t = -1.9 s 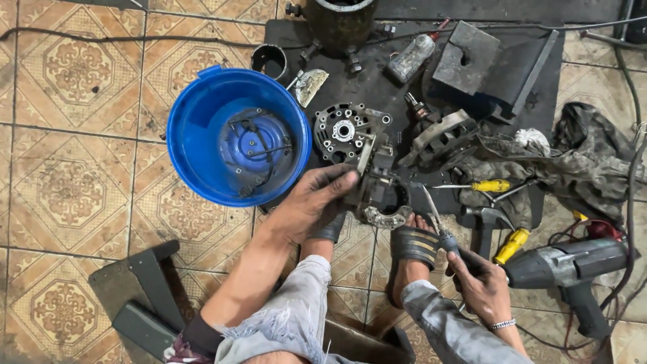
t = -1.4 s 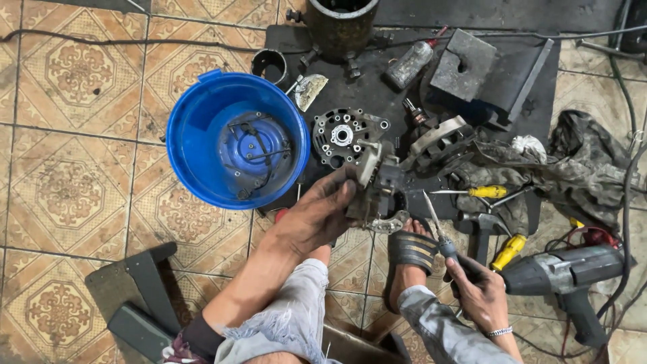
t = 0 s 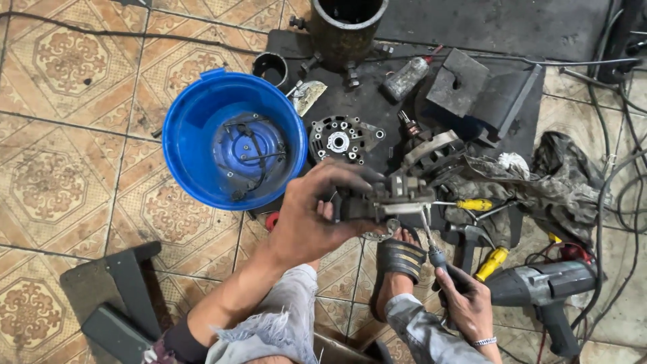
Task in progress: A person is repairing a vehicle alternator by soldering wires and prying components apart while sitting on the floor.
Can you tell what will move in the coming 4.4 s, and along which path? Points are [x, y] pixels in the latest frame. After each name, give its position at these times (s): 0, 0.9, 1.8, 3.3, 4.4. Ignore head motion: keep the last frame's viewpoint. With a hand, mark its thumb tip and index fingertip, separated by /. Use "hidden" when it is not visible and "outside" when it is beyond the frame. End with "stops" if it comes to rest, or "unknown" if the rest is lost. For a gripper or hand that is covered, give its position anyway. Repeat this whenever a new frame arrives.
alternator voltage regulator with brush holder: [389, 200] [400, 225] [416, 244] [414, 269] [251, 147]
left hand: [379, 232]/[369, 193] [386, 253]/[387, 217] [391, 265]/[411, 244] [395, 295]/[408, 241] [243, 157]/[236, 134]
right hand: [439, 273]/[438, 270] [439, 274]/[439, 271] [440, 282]/[443, 293] [438, 328]/[435, 332] [429, 277]/[427, 271]

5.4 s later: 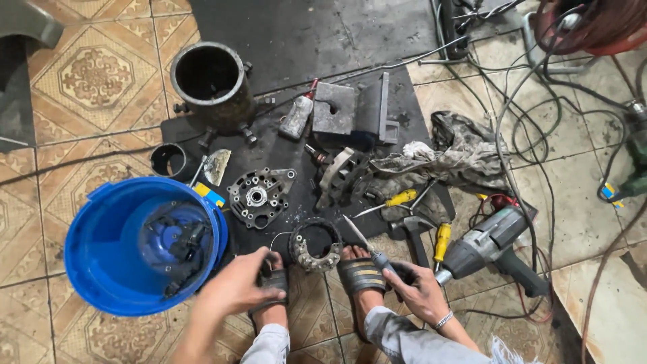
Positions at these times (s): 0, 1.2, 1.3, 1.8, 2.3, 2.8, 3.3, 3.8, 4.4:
soldering iron with blue-grey handle: [380, 260] [385, 257] [386, 260] [396, 258] [404, 258] [399, 259] [396, 264] [372, 264] [368, 258]
alternator stator ring with rectifier: [315, 245] [315, 240] [316, 242] [332, 240] [332, 239] [327, 234] [321, 234] [307, 252] [308, 255]
left hand: [278, 297]/[275, 262] [310, 268]/[291, 222] [317, 268]/[292, 222] [298, 256]/[316, 212] [319, 261]/[308, 206] [320, 262]/[305, 221] [306, 252]/[300, 218] [289, 255]/[293, 226] [296, 243]/[295, 232]
right hand: [386, 274]/[384, 268] [391, 272]/[388, 271] [390, 274]/[387, 272] [401, 273]/[399, 269] [409, 272]/[406, 267] [406, 273]/[404, 268] [406, 279]/[401, 273] [385, 274]/[381, 266] [378, 272]/[376, 258]

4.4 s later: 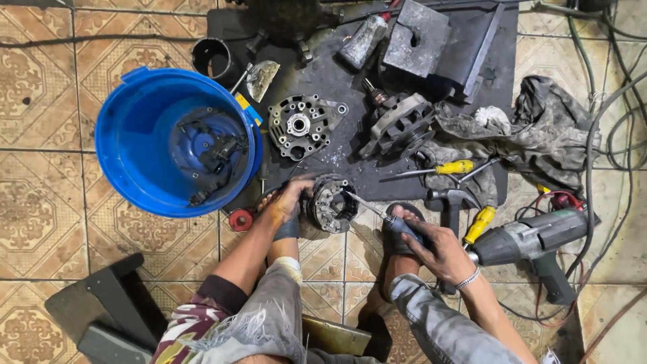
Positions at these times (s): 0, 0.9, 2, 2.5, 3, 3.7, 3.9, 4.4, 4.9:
soldering iron with blue-grey handle: [395, 223] [394, 214] [392, 187] [391, 183] [392, 181] [393, 196] [393, 200] [395, 182] [395, 179]
left hand: [321, 188]/[322, 176] [312, 197]/[324, 178] [308, 199]/[326, 178] [308, 201]/[326, 176] [314, 199]/[333, 169] [320, 196]/[333, 168] stops
right hand: [403, 240]/[404, 225] [407, 229]/[405, 212] [407, 194]/[402, 181] [406, 191]/[401, 176] [407, 188]/[400, 174] [407, 197]/[403, 203] [405, 202]/[404, 210] [407, 189]/[407, 176] [408, 182]/[408, 170]

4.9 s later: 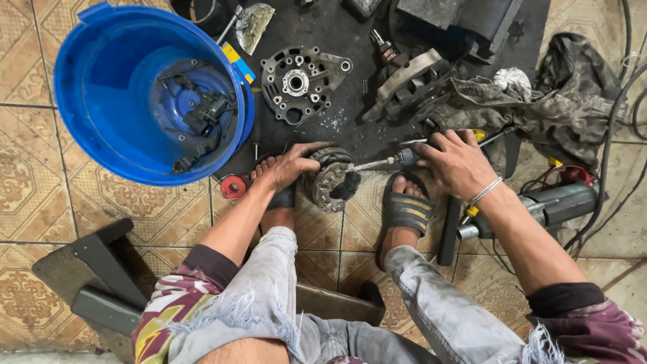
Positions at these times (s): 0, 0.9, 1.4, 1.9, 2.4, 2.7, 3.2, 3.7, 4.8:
soldering iron with blue-grey handle: [406, 158] [440, 194] [477, 199] [470, 202] [464, 204] [473, 203] [476, 214] [489, 213] [445, 228]
alternator stator ring with rectifier: [333, 179] [348, 180] [345, 164] [332, 182] [326, 206] [323, 222] [318, 221] [314, 214] [338, 198]
left hand: [328, 171]/[343, 144] [355, 175]/[359, 134] [361, 167]/[348, 127] [302, 165]/[325, 143] [294, 173]/[327, 176] [297, 182]/[334, 170] [292, 173]/[296, 170] [278, 185]/[325, 167] [311, 194]/[337, 158]
right hand: [420, 162]/[421, 149] [447, 205]/[448, 184] [480, 209]/[482, 196] [478, 217]/[476, 203] [473, 218]/[475, 204] [483, 220]/[486, 202] [487, 229]/[491, 208] [495, 229]/[502, 210] [466, 234]/[447, 228]

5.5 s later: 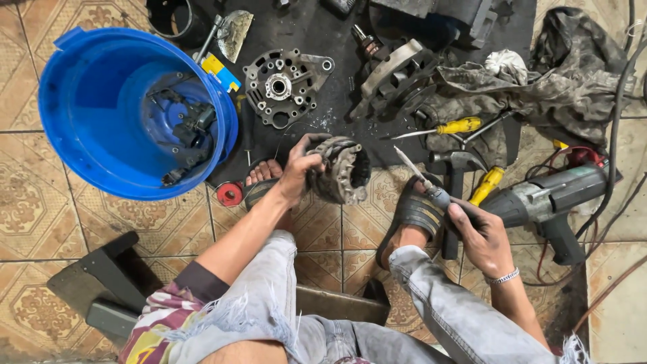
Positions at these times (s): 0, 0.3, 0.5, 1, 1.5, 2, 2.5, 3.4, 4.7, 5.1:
soldering iron with blue-grey handle: [439, 196] [444, 197] [446, 199] [445, 204] [441, 218] [449, 211] [444, 205] [451, 199] [434, 196] [425, 193]
alternator stator ring with rectifier: [339, 170] [343, 163] [353, 160] [367, 161] [377, 174] [342, 149] [353, 135] [352, 144] [345, 142] [345, 143]
left hand: [327, 168]/[338, 135] [344, 168]/[338, 132] [365, 163]/[341, 131] [372, 168]/[363, 172] [375, 169]/[369, 173] [305, 130]/[325, 130] [357, 142]/[347, 145] [313, 127]/[332, 132] [357, 136]/[335, 151] [347, 142]/[352, 142]
right hand: [454, 210]/[447, 200] [459, 210]/[452, 203] [460, 210]/[449, 210] [457, 218]/[451, 230] [454, 228]/[446, 230] [461, 227]/[454, 228] [455, 218]/[448, 218] [463, 212]/[453, 213] [445, 208]/[438, 205] [435, 206]/[431, 205]

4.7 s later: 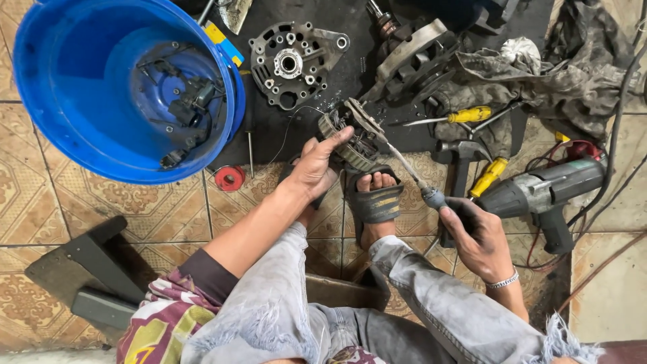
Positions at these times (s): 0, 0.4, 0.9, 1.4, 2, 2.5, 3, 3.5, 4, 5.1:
soldering iron with blue-grey handle: [433, 197] [424, 193] [421, 188] [423, 187] [422, 186] [421, 184] stops
thin piece of solder wire: [288, 123] [288, 123] [288, 123] [288, 123] [288, 113] [319, 117] hidden hidden hidden hidden
left hand: [360, 129]/[332, 141] [348, 134]/[352, 134] [350, 134]/[352, 134] [330, 122]/[321, 143] [280, 139]/[274, 131] [324, 129]/[332, 136] [359, 129]/[355, 130] stops
right hand: [443, 210]/[436, 206] [433, 207]/[429, 206] [430, 202]/[431, 198] [430, 202]/[435, 194] [428, 201]/[433, 192] [427, 201]/[432, 191] [427, 201]/[431, 193] [427, 202]/[430, 194] [425, 202]/[429, 192] [421, 204]/[428, 194]

